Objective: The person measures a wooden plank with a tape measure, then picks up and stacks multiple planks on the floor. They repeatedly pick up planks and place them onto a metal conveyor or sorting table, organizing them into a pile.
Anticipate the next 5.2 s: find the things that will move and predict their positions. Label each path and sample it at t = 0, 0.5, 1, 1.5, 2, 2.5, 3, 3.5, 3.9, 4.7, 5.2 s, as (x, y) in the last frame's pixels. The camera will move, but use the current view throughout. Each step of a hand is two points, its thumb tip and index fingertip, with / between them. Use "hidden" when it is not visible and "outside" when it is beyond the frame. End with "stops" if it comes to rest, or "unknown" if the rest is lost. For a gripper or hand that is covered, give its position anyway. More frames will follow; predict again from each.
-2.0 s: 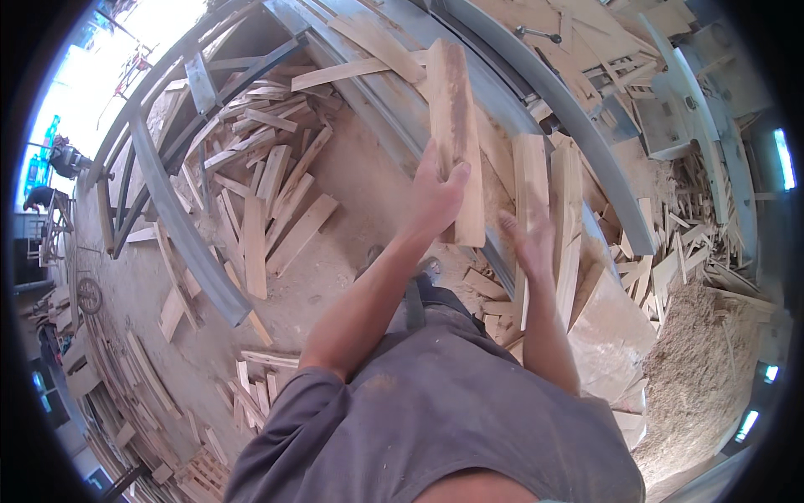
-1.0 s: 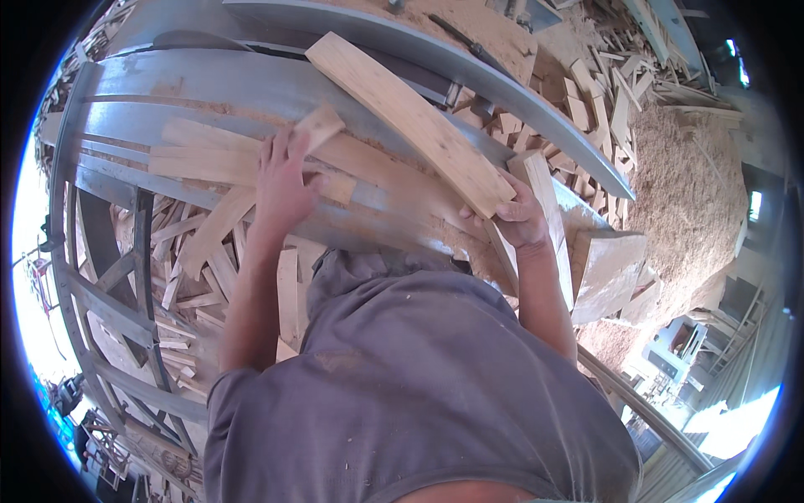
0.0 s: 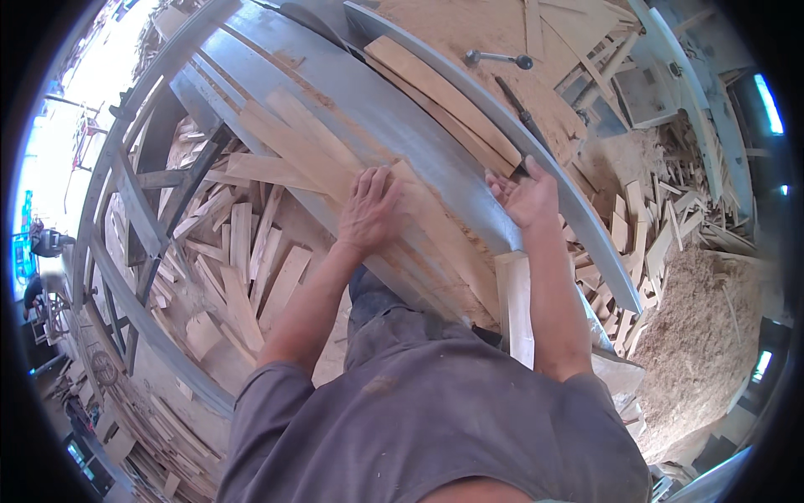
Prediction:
thick wooden plank: (446, 103) (437, 92) (418, 78) (399, 66) (405, 66) (405, 66) (405, 66) (391, 54) (367, 39) (328, 18) (308, 15)
thin wooden slat: (301, 153) (305, 164) (305, 164) (305, 164) (306, 166) (375, 159) (509, 196) (498, 175) (475, 142) (423, 88) (402, 72)
thin wooden slat: (295, 176) (307, 189) (307, 189) (307, 189) (307, 189) (307, 189) (307, 189) (307, 189) (307, 189) (344, 197) (331, 193)
left hand: (399, 207)/(399, 180) (468, 136)/(433, 113) (456, 121)/(420, 96) (436, 98)/(410, 80) (341, 190)/(319, 175) (413, 196)/(415, 183) (462, 147)/(437, 121) (451, 134)/(423, 108) (399, 132)/(386, 110) (299, 154)/(255, 171) (290, 149)/(248, 166)
right hand: (528, 162)/(506, 166) (504, 170)/(510, 155) (492, 155)/(490, 142) (483, 126)/(474, 111) (376, 225)/(373, 189) (446, 254)/(437, 222) (535, 283)/(534, 248) (534, 256)/(531, 221) (513, 223)/(505, 183) (468, 158)/(453, 116) (449, 121)/(431, 92)

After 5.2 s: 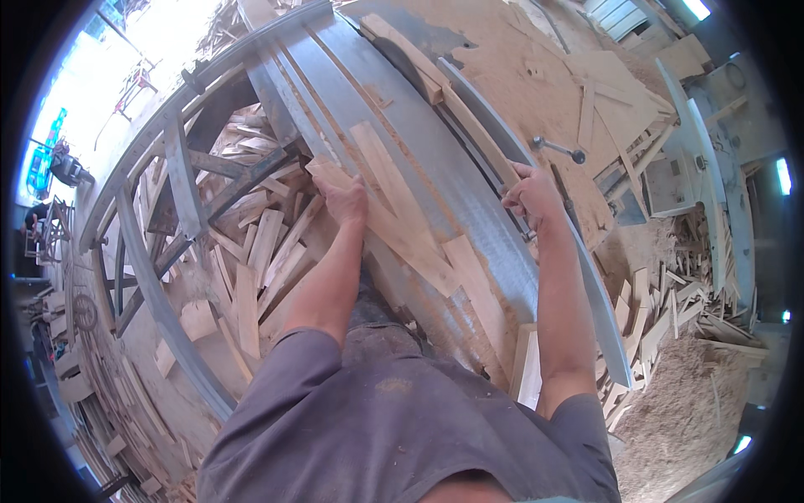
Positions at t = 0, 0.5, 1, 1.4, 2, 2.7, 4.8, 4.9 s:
thick wooden plank: (407, 55) (388, 29) (388, 29) (403, 41) (342, 6) (306, 99) (501, 162) (497, 154)
thin wooden slat: (482, 141) (489, 94) (384, 152) (383, 173) (380, 170) (404, 199) (565, 304) (561, 296)
thin wooden slat: (384, 229) (381, 210) (350, 188) (350, 188) (350, 188) hidden hidden hidden
left hand: (360, 177)/(314, 179) (355, 163)/(313, 162) (308, 63)/(299, 44) (359, 22)/(380, 9) (308, 25)/(314, 9) (288, 134)/(311, 126) (512, 195)/(481, 166) (512, 194)/(481, 164)
right hand: (514, 197)/(503, 167) (507, 144)/(504, 114) (396, 227)/(396, 197) (383, 230)/(389, 208) (385, 231)/(391, 207) (424, 282)/(439, 243) (581, 374)/(575, 345) (580, 374)/(575, 343)

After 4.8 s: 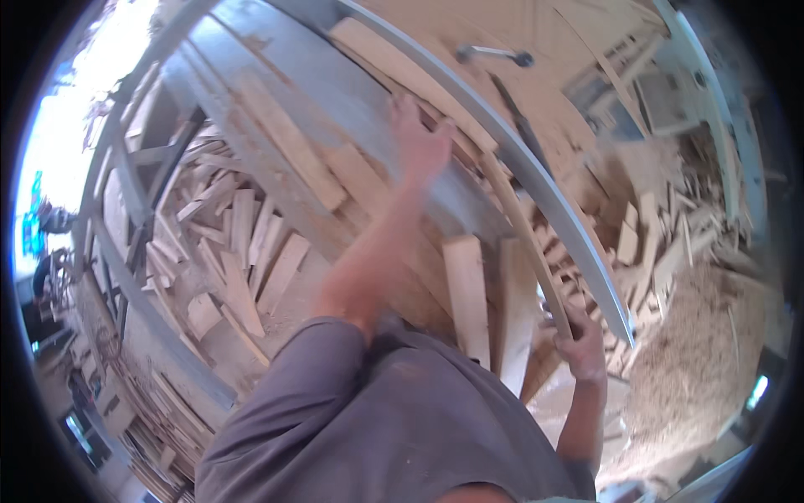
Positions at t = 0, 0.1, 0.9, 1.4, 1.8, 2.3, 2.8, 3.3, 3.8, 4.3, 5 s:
thick wooden plank: (415, 83) (406, 75) (373, 52) (350, 37) (320, 30) (289, 27) (284, 15) (275, 7) outside outside outside
thin wooden slat: (530, 245) (522, 236) (496, 203) (476, 180) (448, 153) (419, 128) (391, 102) (370, 81) (356, 48) (346, 11) (285, 118)
left hand: (439, 119)/(395, 95) (439, 117)/(394, 93) (424, 98)/(382, 79) (424, 98)/(395, 88) (326, 113)/(302, 101) (262, 135)/(232, 148) (268, 138)/(232, 151) (270, 138)/(233, 151) (264, 134)/(228, 146) (258, 131)/(227, 138) outside
right hand: (559, 334)/(551, 295) (558, 333)/(550, 292) (535, 311)/(529, 262) (511, 286)/(504, 233) (486, 263)/(480, 202) (467, 232)/(456, 169) (439, 197)/(427, 135) (420, 163)/(408, 106) (422, 110)/(398, 69) (393, 56)/(378, 20) (293, 188)/(290, 163)

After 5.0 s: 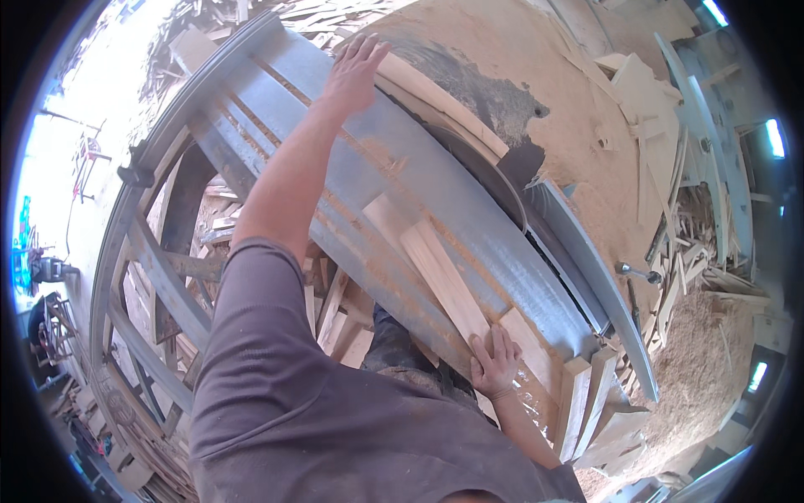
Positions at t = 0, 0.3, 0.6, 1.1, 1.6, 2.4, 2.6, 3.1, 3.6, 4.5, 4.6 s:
thick wooden plank: (440, 103) (431, 96) (341, 59) (269, 165) (293, 193) stops
thin wooden slat: (446, 279) (448, 285) (452, 284) (455, 281) (567, 399) (617, 405) (609, 395) (601, 407) (601, 405) (619, 385) (619, 385)
thick knotty wooden plank: (573, 407) (573, 407) (573, 407) (573, 407) (573, 407) (560, 407) (565, 405) (566, 383) (587, 330) (594, 306) (594, 307)
left hand: (363, 78)/(381, 46) (360, 72)/(378, 42) (298, 99)/(289, 68) (300, 214)/(263, 196) (508, 400)/(498, 380) (565, 404)/(563, 385) (565, 394)/(567, 373) (552, 370)/(558, 350) (591, 313)/(566, 304) (601, 334)/(601, 311) (602, 333)/(601, 311)
right hand: (475, 359)/(475, 340) (476, 359)/(477, 340) (478, 358)/(478, 338) (479, 358)/(480, 334) (550, 431)/(564, 427) (581, 452)/(593, 439) (586, 443)/(597, 428) (598, 447)/(601, 429) (611, 447)/(611, 428) (620, 435)/(622, 413) (619, 435)/(622, 412)

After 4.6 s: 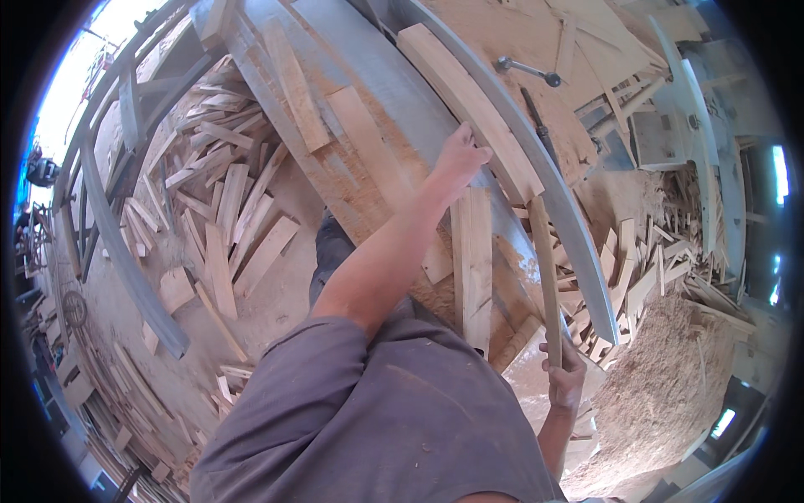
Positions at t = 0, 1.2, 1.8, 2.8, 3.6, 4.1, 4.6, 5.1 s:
thin wooden slat: (546, 279) (543, 274) (547, 282) (537, 282) (537, 275) (538, 273) (533, 272) (522, 256)
thick knotty wooden plank: (475, 111) (466, 115) (468, 127) (456, 122) (466, 118) (470, 109) (478, 113) (463, 92)
left hand: (491, 148)/(489, 124) (496, 134)/(443, 106) (472, 112)/(476, 108) (465, 114)/(435, 114) (476, 113)/(428, 97) (465, 106)/(447, 95) (475, 128)/(470, 106) (473, 132)/(470, 108)
right hand: (549, 367)/(555, 333) (551, 364)/(553, 326) (553, 366)/(555, 330) (550, 369)/(551, 338) (545, 361)/(548, 331) (547, 364)/(549, 333) (549, 355)/(548, 326) (533, 343)/(535, 312)

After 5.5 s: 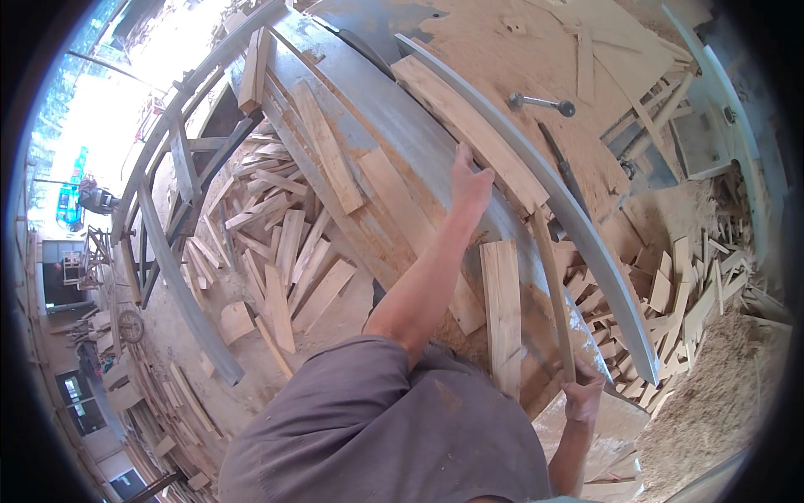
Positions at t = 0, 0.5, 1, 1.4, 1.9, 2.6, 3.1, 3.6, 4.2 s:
thin wooden slat: (554, 292) (551, 282) (546, 267) (541, 262) (541, 254) (536, 236) (526, 217) (509, 195) (485, 169)
thick knotty wooden plank: (475, 132) (466, 122) (458, 116) (454, 112) (456, 109) (437, 92) (426, 82) (409, 72) (388, 59)
left hand: (489, 173)/(484, 146) (484, 171)/(462, 134) (487, 177)/(464, 143) (489, 187)/(470, 151) (487, 195)/(469, 155) (486, 172)/(459, 142) (405, 161)/(400, 137) (319, 159)/(306, 167) (326, 165)/(309, 172)
right hand: (565, 385)/(567, 352) (565, 372)/(566, 341) (564, 363)/(566, 331) (562, 354)/(565, 320) (564, 345)/(562, 317) (564, 329)/(564, 297) (559, 313)/(557, 274) (545, 295)/(542, 251) (520, 259)/(517, 219)

